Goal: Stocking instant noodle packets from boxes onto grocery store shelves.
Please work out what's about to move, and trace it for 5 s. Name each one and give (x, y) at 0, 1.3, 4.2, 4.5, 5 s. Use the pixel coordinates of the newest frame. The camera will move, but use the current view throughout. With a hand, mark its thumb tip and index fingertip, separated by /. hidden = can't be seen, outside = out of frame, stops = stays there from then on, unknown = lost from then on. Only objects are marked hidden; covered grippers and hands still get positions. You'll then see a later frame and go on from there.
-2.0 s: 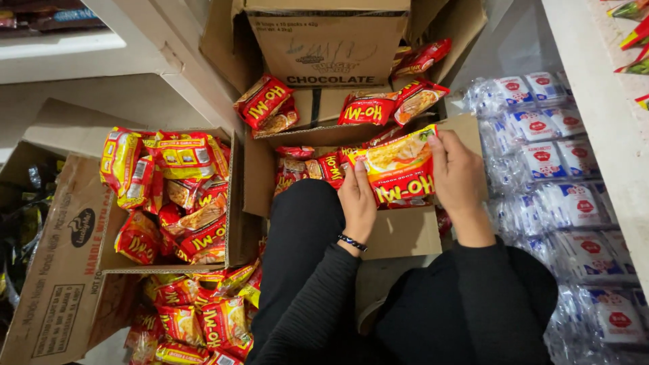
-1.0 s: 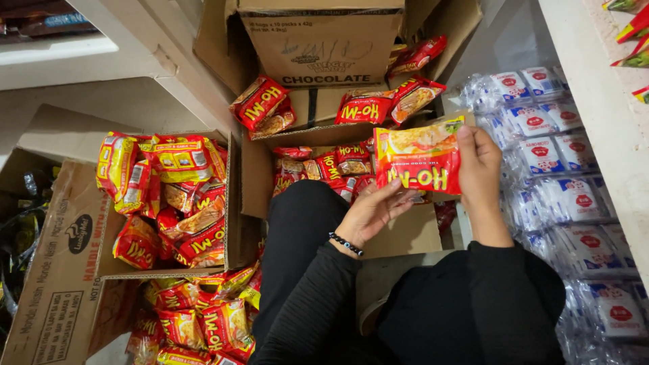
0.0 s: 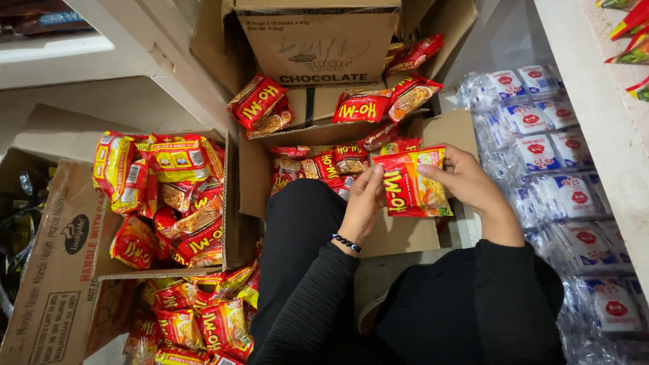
left hand: (378, 169)/(389, 168) (404, 190)/(402, 179) (586, 85)/(588, 29) (401, 139)/(390, 121) (391, 140)/(385, 143)
right hand: (422, 168)/(421, 161) (445, 149)/(444, 143) unknown

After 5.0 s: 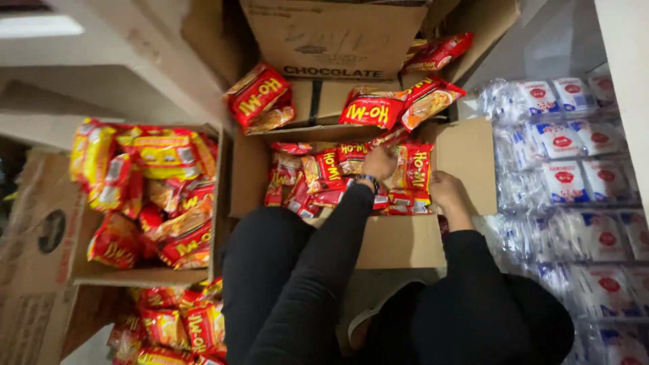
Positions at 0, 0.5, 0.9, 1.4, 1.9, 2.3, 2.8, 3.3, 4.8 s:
red and yellow Ho-Mi noodle packet: (410, 167) (409, 172) (425, 165) (484, 148) (489, 164) (486, 179) outside hidden outside
left hand: (397, 154)/(390, 155) (406, 180)/(396, 181) (423, 173)/(414, 166) (452, 135)/(454, 117) (465, 173)/(467, 153) (445, 140)/(463, 141) outside unknown
right hand: (433, 178)/(433, 173) (418, 190)/(419, 184) (426, 178)/(432, 172) (523, 160)/(530, 137) (547, 159)/(544, 154) (534, 159)/(517, 155) outside unknown

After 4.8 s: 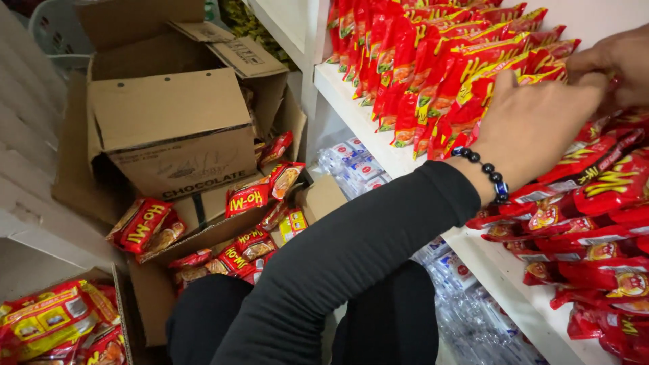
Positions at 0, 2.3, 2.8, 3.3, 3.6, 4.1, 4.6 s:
red and yellow Ho-Mi noodle packet: (293, 224) (293, 224) (293, 224) (293, 224) (295, 235) (281, 232) (286, 235)
left hand: (568, 109)/(588, 89) (335, 310)/(327, 303) (309, 300)/(300, 297) (285, 261)/(285, 259) (300, 252)/(295, 248) (303, 253)/(291, 250) (277, 238)/(285, 234)

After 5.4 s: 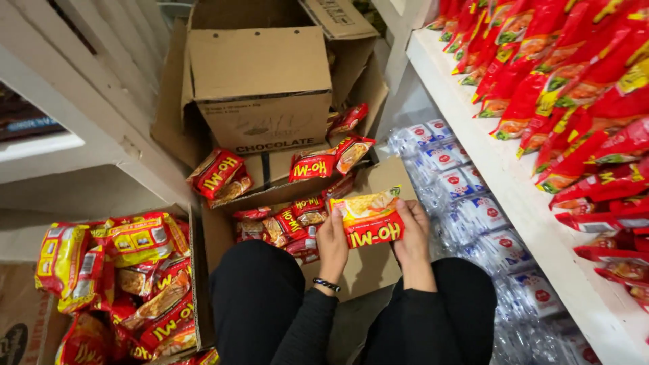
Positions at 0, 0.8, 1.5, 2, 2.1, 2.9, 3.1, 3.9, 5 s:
red and yellow Ho-Mi noodle packet: (369, 219) (369, 215) (442, 186) outside outside outside outside outside outside
left hand: (336, 212)/(346, 216) (328, 212)/(342, 214) (419, 207)/(425, 159) outside outside outside outside outside outside
right hand: (401, 203)/(399, 207) (397, 209)/(387, 212) (466, 179)/(474, 158) outside outside outside outside outside outside

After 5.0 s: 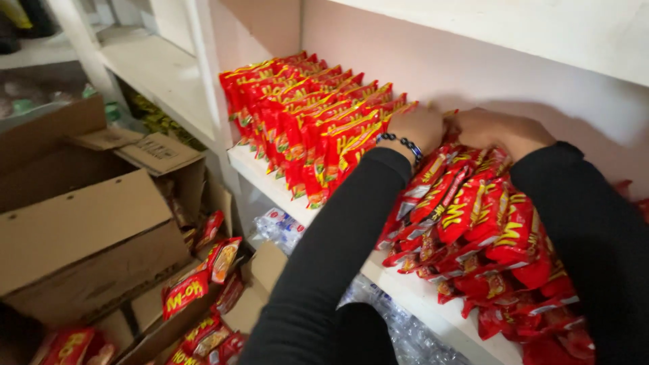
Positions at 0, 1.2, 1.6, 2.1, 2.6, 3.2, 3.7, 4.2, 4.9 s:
left hand: (437, 124)/(436, 120) outside outside outside outside outside outside outside (308, 341)/(313, 340)
right hand: (460, 131)/(446, 121) outside outside outside outside/(237, 364) outside outside/(228, 358) (261, 330)/(253, 341) outside/(419, 328)

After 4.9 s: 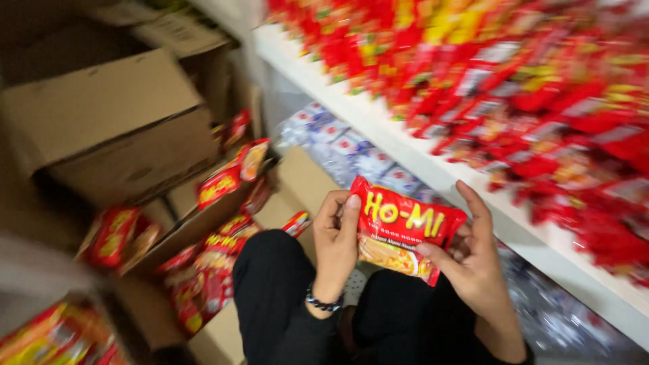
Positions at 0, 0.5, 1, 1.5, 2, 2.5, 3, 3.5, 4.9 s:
red Ho-Mi noodle packet: (403, 230) (534, 221) outside outside outside outside outside hidden hidden
red Ho-Mi noodle packet: (262, 263) (262, 263) (262, 263) (262, 263) (262, 263) (262, 263) (262, 263) (262, 263) (287, 263)
left hand: (353, 200)/(356, 201) (455, 218)/(455, 214) (592, 147)/(603, 159) outside outside outside outside (398, 259)/(405, 258) (279, 265)/(266, 266)
right hand: (431, 239)/(463, 187) (550, 257)/(597, 220) outside outside outside outside outside (431, 265)/(425, 248) (285, 268)/(275, 251)

